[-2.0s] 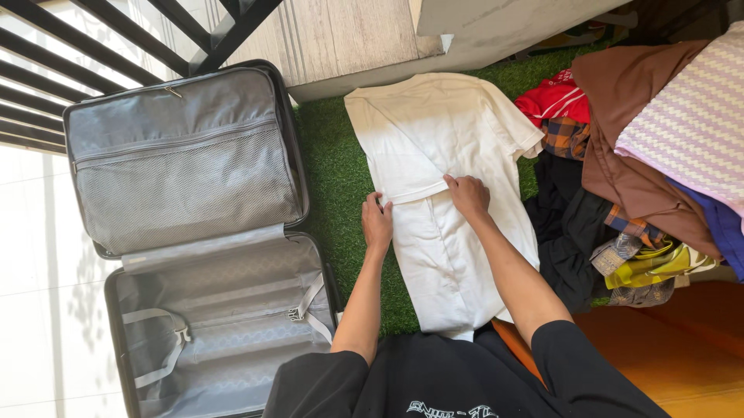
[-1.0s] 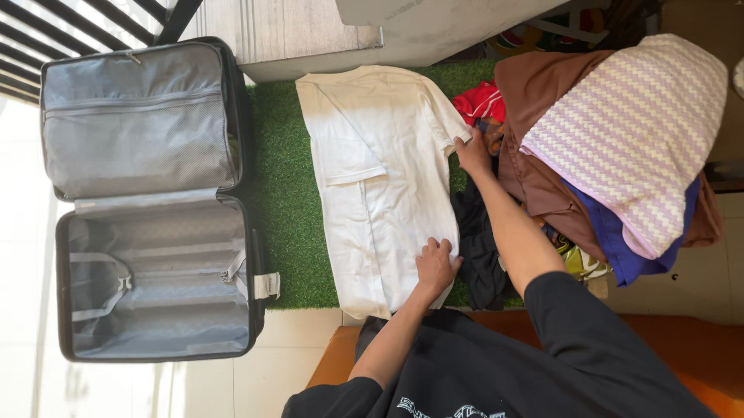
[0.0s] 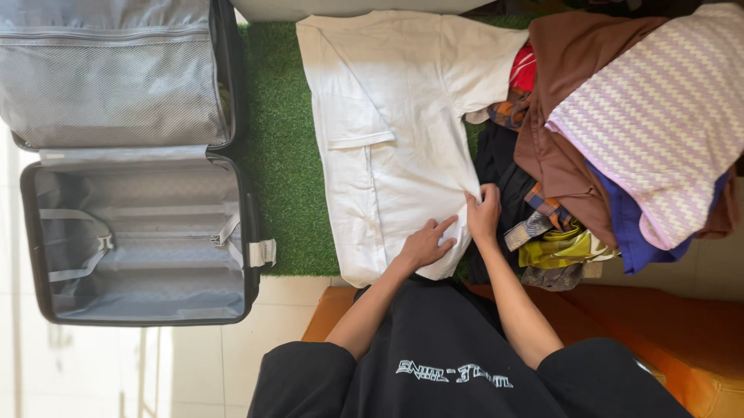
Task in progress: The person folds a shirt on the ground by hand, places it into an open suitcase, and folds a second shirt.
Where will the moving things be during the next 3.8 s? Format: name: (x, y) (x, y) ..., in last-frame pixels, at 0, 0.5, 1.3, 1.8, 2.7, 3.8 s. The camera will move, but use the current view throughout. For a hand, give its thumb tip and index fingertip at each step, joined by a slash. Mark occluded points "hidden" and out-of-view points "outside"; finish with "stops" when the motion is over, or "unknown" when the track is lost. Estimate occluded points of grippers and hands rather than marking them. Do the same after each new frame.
white t-shirt: (395, 145) (411, 140) (411, 147) (410, 150) (414, 146) (388, 145)
left hand: (452, 242)/(454, 218) (446, 248)/(438, 215) (425, 269)/(433, 251) (394, 259)/(386, 250) (482, 101)/(478, 88) (343, 95)/(332, 95)
right hand: (467, 192)/(481, 189) (467, 244)/(471, 234) (498, 244)/(495, 236) (496, 254)/(518, 249) (478, 145)/(496, 130) (418, 67)/(421, 52)

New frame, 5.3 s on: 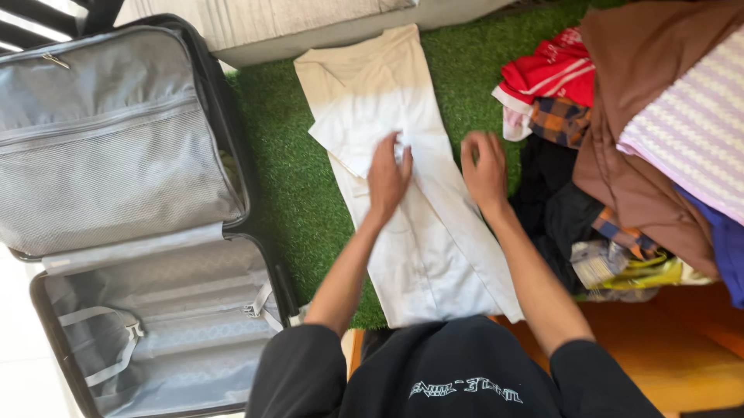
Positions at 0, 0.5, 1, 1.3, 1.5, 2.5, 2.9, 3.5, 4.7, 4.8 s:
white t-shirt: (405, 186) (407, 192) (416, 204) (415, 202) (414, 203) (415, 211) (413, 210) (413, 203) (419, 206) (419, 207)
left hand: (406, 151)/(396, 134) (477, 271)/(466, 263) (471, 292)/(456, 275) (479, 295)/(456, 283) (479, 304)/(467, 287) (396, 206)/(377, 199) (349, 176)/(340, 170) (437, 92)/(438, 58) (387, 161)/(388, 144) (417, 178)/(419, 155)
right hand: (465, 146)/(469, 143) (486, 293)/(489, 290) (503, 304)/(517, 287) (501, 303)/(503, 291) (509, 305)/(509, 295) (474, 218)/(473, 200) (423, 158)/(428, 124) (432, 220)/(446, 193) (432, 71)/(417, 61) (432, 65)/(416, 57)

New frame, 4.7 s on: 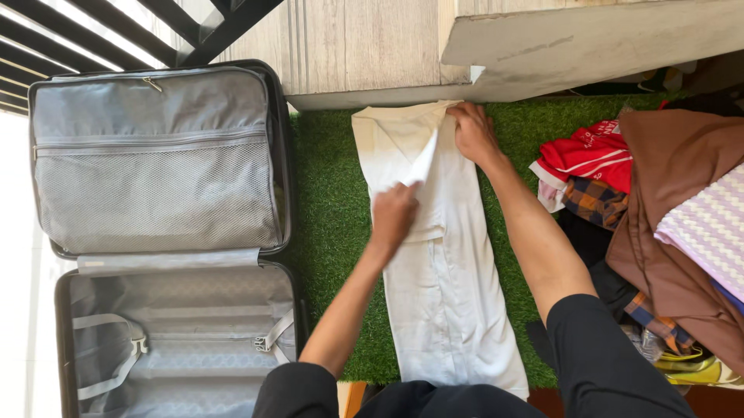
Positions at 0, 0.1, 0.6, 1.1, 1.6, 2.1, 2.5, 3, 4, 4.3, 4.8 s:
white t-shirt: (436, 244) (436, 245) (432, 243) (429, 245) (429, 240) (429, 251) (423, 243) (433, 254) (434, 233) (429, 224) (434, 235)
left hand: (412, 198)/(415, 183) (438, 218)/(443, 196) (435, 230)/(435, 206) (452, 225)/(453, 200) (447, 239)/(442, 205) (422, 265)/(403, 240) (403, 362)/(372, 347) (430, 396)/(418, 375) (395, 324)/(390, 324) (401, 321)/(383, 315) (384, 328)/(379, 317)
right hand: (462, 124)/(449, 114) (462, 119)/(448, 110) (444, 116)/(450, 115) (452, 121)/(459, 105) (429, 145)/(440, 115) (494, 256)/(505, 238) (486, 355)/(499, 345) (501, 385)/(502, 362) (501, 288)/(503, 282) (492, 295)/(499, 285) (494, 311)/(501, 305)

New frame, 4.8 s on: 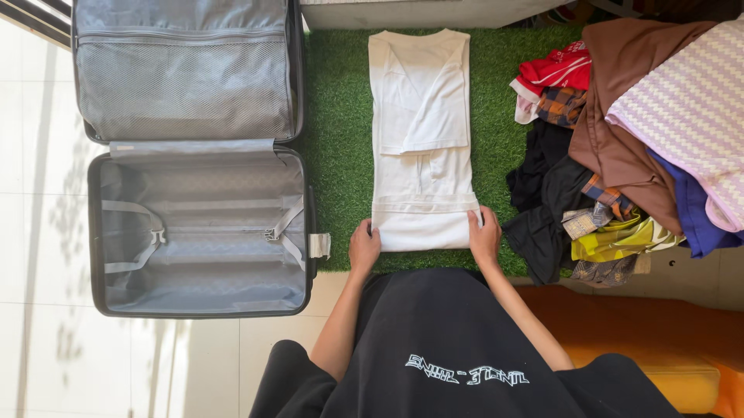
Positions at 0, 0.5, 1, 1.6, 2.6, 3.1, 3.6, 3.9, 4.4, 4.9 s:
white t-shirt: (422, 145) (420, 142) (423, 139) (424, 145) (422, 143) (417, 115) stops
left hand: (377, 225)/(373, 219) (415, 226)/(414, 204) (412, 228)/(405, 200) (379, 234)/(369, 230) (378, 234)/(379, 226) (378, 133)/(375, 134) (381, 133)/(361, 116) (409, 156)/(404, 131) (414, 166)/(406, 136) (403, 163)/(389, 135)
right hand: (470, 212)/(477, 210) (425, 223)/(432, 200) (466, 218)/(480, 194) (472, 228)/(482, 222) (476, 232)/(474, 225) (465, 134)/(466, 128) (459, 130)/(472, 115) (414, 158)/(418, 133) (422, 160)/(433, 135) (452, 152)/(467, 126)

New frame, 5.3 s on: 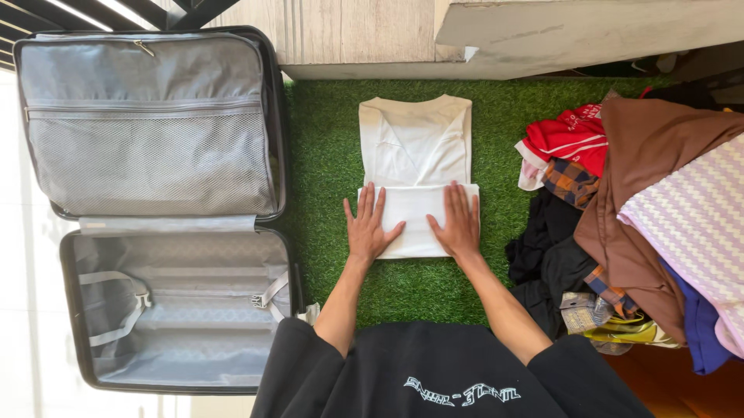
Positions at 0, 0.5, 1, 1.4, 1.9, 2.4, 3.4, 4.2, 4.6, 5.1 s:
white t-shirt: (416, 178) (419, 172) (424, 184) (426, 218) (421, 211) (421, 209) (422, 209) (426, 213) (423, 220) (431, 219)
left hand: (403, 223)/(382, 188) (375, 123)/(357, 105) (364, 139)/(361, 132) (375, 258)/(380, 247) (374, 185)/(369, 184) (369, 185)/(356, 180) (379, 201)/(374, 192) (415, 179)/(413, 151) (416, 180)/(407, 170) (400, 216)/(386, 192)
right hand: (428, 215)/(448, 185) (467, 129)/(483, 107) (487, 139)/(489, 119) (482, 255)/(483, 247) (454, 186)/(459, 174) (450, 194)/(459, 175) (471, 199)/(476, 190) (452, 173)/(468, 147) (449, 255)/(466, 249) (460, 208)/(478, 184)

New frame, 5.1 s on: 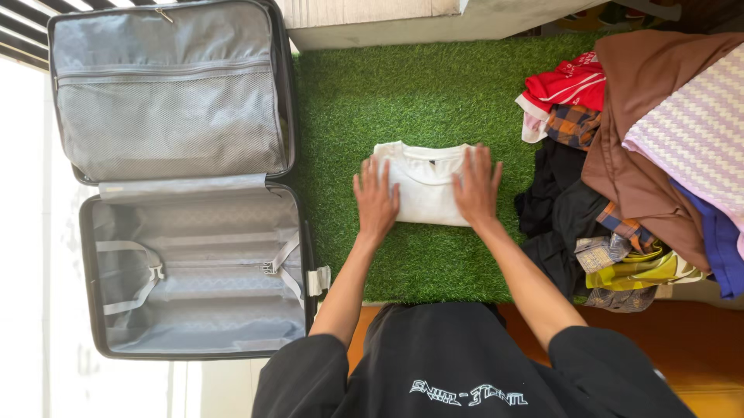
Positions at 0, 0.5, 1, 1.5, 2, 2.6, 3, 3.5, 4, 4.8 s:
white t-shirt: (427, 185) (424, 182) (434, 232) (424, 250) (302, 285) (192, 275) (164, 240) (173, 230) (157, 234) (160, 241)
left hand: (396, 183)/(382, 160) (399, 182)/(381, 156) (396, 230)/(376, 217) (384, 248)/(376, 230) (248, 289)/(249, 259) (136, 286)/(136, 265) (114, 258)/(111, 243) (118, 242)/(94, 223) (114, 248)/(84, 225) (139, 247)/(112, 224)
right hand: (454, 173)/(470, 148) (452, 180)/(467, 156) (472, 234)/(474, 216) (463, 253)/(468, 237) (350, 286)/(359, 264) (238, 268)/(248, 247) (205, 224)/(212, 209) (222, 222)/(236, 201) (210, 226)/(212, 202) (175, 242)/(184, 213)

